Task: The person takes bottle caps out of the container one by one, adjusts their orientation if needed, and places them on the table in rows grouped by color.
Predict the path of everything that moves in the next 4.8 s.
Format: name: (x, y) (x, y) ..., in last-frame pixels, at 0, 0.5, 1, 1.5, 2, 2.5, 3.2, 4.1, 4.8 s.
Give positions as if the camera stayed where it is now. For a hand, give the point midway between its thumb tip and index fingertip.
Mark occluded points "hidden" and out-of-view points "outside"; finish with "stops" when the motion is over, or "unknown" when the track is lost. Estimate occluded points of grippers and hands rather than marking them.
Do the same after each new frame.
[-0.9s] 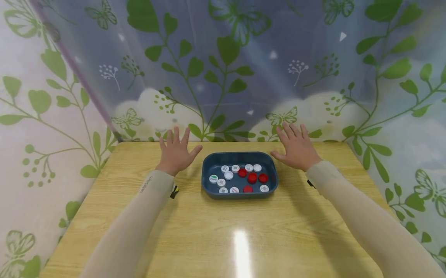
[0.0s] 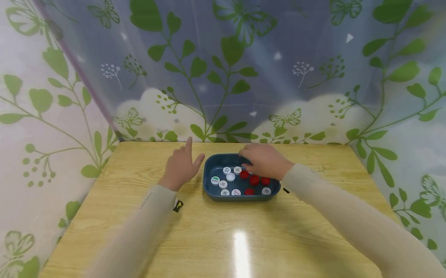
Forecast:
plain white bottle cap: (231, 177) (231, 177) hidden hidden hidden (223, 170) (222, 218) (218, 219) (216, 219)
left hand: (199, 146) (208, 166) (208, 166) (209, 166) (208, 166) (213, 166) (215, 177) stops
right hand: (241, 161) (231, 176) (223, 175) (223, 174) (221, 175) (222, 172) (218, 215) (218, 217) (221, 201)

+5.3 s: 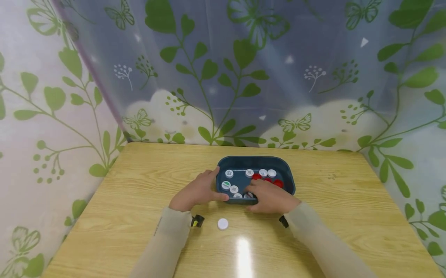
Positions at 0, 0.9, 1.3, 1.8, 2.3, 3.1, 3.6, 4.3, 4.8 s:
white bottle cap with pink logo: (248, 195) (244, 193) (243, 191) (245, 210) (236, 223) stops
left hand: (224, 179) (225, 176) (224, 176) (224, 176) (224, 176) (220, 168) stops
right hand: (244, 199) (241, 193) (242, 189) (243, 207) (234, 221) (234, 222) (233, 223) (258, 187) (269, 191)

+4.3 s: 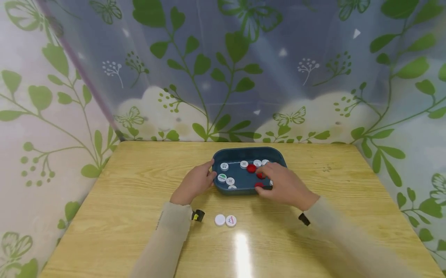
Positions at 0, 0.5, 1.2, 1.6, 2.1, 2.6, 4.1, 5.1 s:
white bottle cap with gray print: hidden hidden (271, 184) (273, 180) (270, 176) (267, 172) (251, 223) (247, 223)
right hand: (255, 182) (265, 186) (266, 189) (266, 184) (272, 187) (263, 172) (247, 219) (245, 219)

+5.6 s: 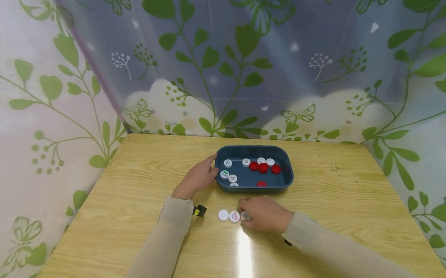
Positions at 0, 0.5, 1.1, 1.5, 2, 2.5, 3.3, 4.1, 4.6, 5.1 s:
white bottle cap with gray print: (246, 162) (246, 162) (246, 162) (245, 163) (244, 164) hidden hidden (252, 217) (256, 215) (256, 215)
right hand: (242, 213) (239, 214) (237, 214) (238, 169) (242, 163) (239, 165) (237, 163) (251, 213) stops

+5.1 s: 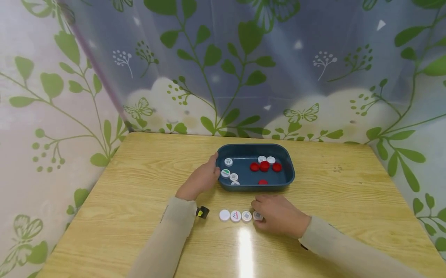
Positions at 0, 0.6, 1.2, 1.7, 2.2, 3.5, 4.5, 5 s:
white bottle cap with gray print: (262, 159) (262, 159) (262, 159) (260, 161) (259, 164) (271, 214) stops
right hand: (255, 212) (257, 191) (264, 158) (260, 162) (260, 163) (268, 212) (266, 215) (268, 184)

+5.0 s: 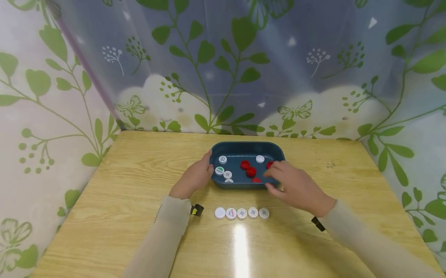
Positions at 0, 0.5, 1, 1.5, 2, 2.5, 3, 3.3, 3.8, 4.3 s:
white bottle cap with dark print: (260, 159) (260, 159) (255, 162) (249, 157) (256, 162) (238, 165) (224, 251) (218, 237) (217, 229) (217, 225)
right hand: (263, 182) (261, 157) (253, 163) (247, 159) (253, 162) (237, 169) (225, 247) (219, 232) (223, 233) (223, 229)

